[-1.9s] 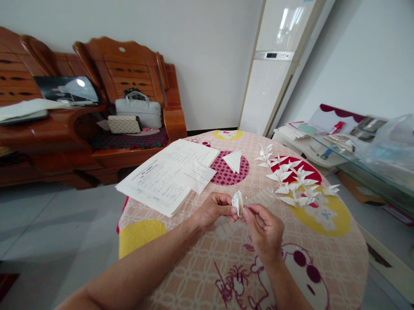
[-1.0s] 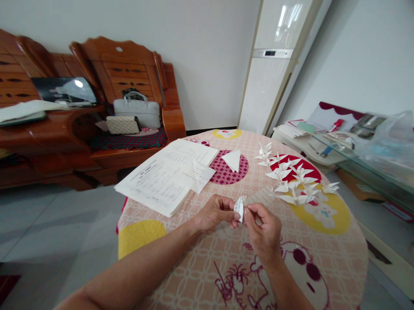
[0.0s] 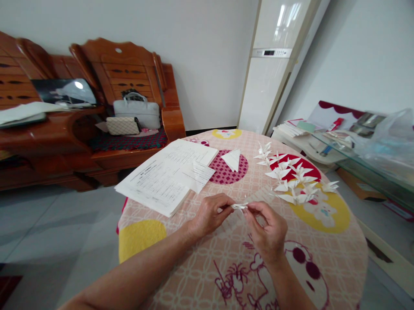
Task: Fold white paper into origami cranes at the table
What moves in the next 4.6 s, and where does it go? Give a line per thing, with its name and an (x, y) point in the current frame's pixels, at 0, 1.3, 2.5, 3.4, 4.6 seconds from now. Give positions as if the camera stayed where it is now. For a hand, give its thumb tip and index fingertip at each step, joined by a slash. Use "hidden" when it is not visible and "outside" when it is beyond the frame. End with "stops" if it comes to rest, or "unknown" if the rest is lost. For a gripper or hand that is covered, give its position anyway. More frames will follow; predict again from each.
white origami paper crane: (240, 207) (241, 209) (242, 212) (236, 198) (240, 203)
left hand: (235, 207)/(235, 210) (241, 213)/(237, 217) (243, 219)/(237, 220) (239, 208)/(233, 210) (236, 212)/(231, 222)
right hand: (248, 212)/(247, 208) (250, 212)/(245, 211) (256, 206)/(254, 209) (240, 209)/(238, 212) (239, 212)/(238, 217)

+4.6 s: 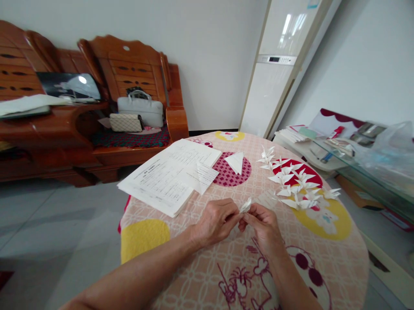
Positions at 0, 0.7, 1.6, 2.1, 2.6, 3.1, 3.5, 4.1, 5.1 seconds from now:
left hand: (242, 215)/(236, 225) (245, 210)/(237, 221) (245, 210)/(240, 223) (245, 209)/(241, 221) (246, 209)/(241, 220) (245, 211)/(241, 222) (247, 212)/(241, 221) (245, 211)/(240, 222) (245, 208)/(239, 215)

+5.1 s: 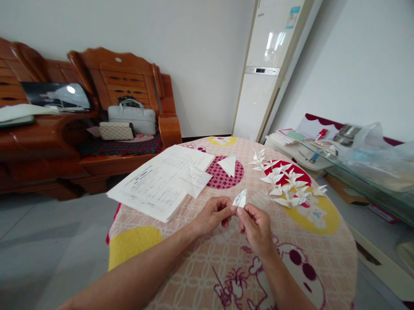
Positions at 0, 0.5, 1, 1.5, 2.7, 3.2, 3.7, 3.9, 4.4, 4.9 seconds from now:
left hand: (237, 207)/(232, 216) (235, 204)/(232, 210) (235, 204)/(233, 212) (235, 205)/(233, 213) (239, 208)/(238, 206) (235, 204)/(234, 209) (235, 204)/(234, 211) stops
right hand: (239, 209)/(241, 223) (246, 206)/(241, 220) (248, 204)/(242, 218) (247, 205)/(242, 217) (244, 209)/(239, 215) (241, 210)/(236, 211) (241, 210)/(237, 213) (241, 209)/(237, 211) (246, 204)/(243, 211) (244, 203)/(242, 210)

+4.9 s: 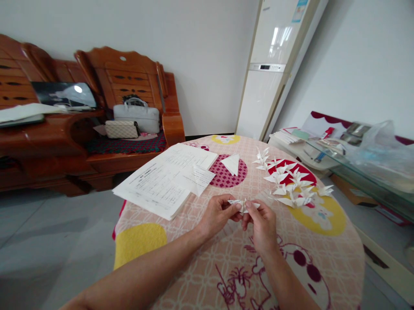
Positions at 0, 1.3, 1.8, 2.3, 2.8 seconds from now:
white origami paper crane: (244, 206) (244, 203) (246, 203) (246, 213) (245, 222)
left hand: (244, 205)/(240, 210) (242, 202)/(246, 214) (242, 202)/(245, 213) (242, 208)/(239, 219) (239, 215)/(236, 224)
right hand: (248, 202)/(246, 210) (253, 201)/(249, 209) (255, 201)/(252, 211) (249, 206)/(248, 217) (248, 213)/(249, 225)

